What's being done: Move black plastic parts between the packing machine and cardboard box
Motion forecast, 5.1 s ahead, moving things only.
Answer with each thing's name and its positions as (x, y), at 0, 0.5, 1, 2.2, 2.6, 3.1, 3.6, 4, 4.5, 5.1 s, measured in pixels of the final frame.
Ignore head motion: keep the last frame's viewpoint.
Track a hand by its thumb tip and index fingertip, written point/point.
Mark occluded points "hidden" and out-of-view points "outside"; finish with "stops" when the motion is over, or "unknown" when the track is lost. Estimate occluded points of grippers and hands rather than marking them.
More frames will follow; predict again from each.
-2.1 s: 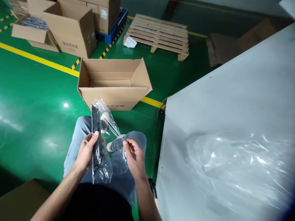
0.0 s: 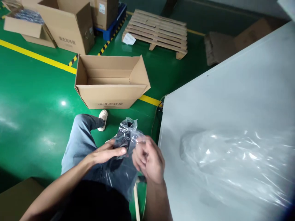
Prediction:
black plastic part: (122, 140) (117, 137) hidden (124, 147) (118, 161) (123, 161) (125, 167) (129, 161) (130, 160) (133, 148)
clear plastic bag: (124, 157) (123, 145) (121, 154) (129, 159) (124, 162) (126, 162) (124, 162) (130, 160) (131, 158) (141, 142)
left hand: (125, 150)/(128, 148) (123, 143)/(116, 137) unknown
right hand: (146, 139)/(135, 141) (141, 131)/(136, 133) (140, 132)/(136, 137) (132, 143)/(132, 138) (136, 146)/(134, 138) (131, 147)/(127, 139) (144, 151)/(136, 146) (147, 147)/(139, 145) (148, 148)/(139, 143) (162, 144)/(151, 134)

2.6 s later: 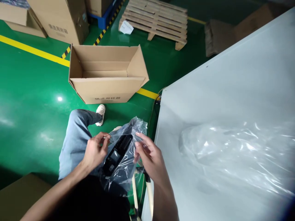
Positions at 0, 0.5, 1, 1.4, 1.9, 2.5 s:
black plastic part: (117, 155) (122, 155) (124, 161) (128, 154) (129, 154) (132, 142)
clear plastic bag: (123, 156) (125, 155) (123, 156) (129, 154) (130, 151) (140, 136)
left hand: (110, 136)/(111, 140) (126, 140)/(128, 131) (117, 127)/(118, 132) (117, 127)/(116, 132) (125, 139)/(122, 129) (123, 136)/(118, 116)
right hand: (135, 140)/(133, 132) (130, 141)/(126, 133) (143, 145)/(135, 140) (146, 140)/(138, 139) (147, 141)/(138, 137) (162, 138)/(151, 127)

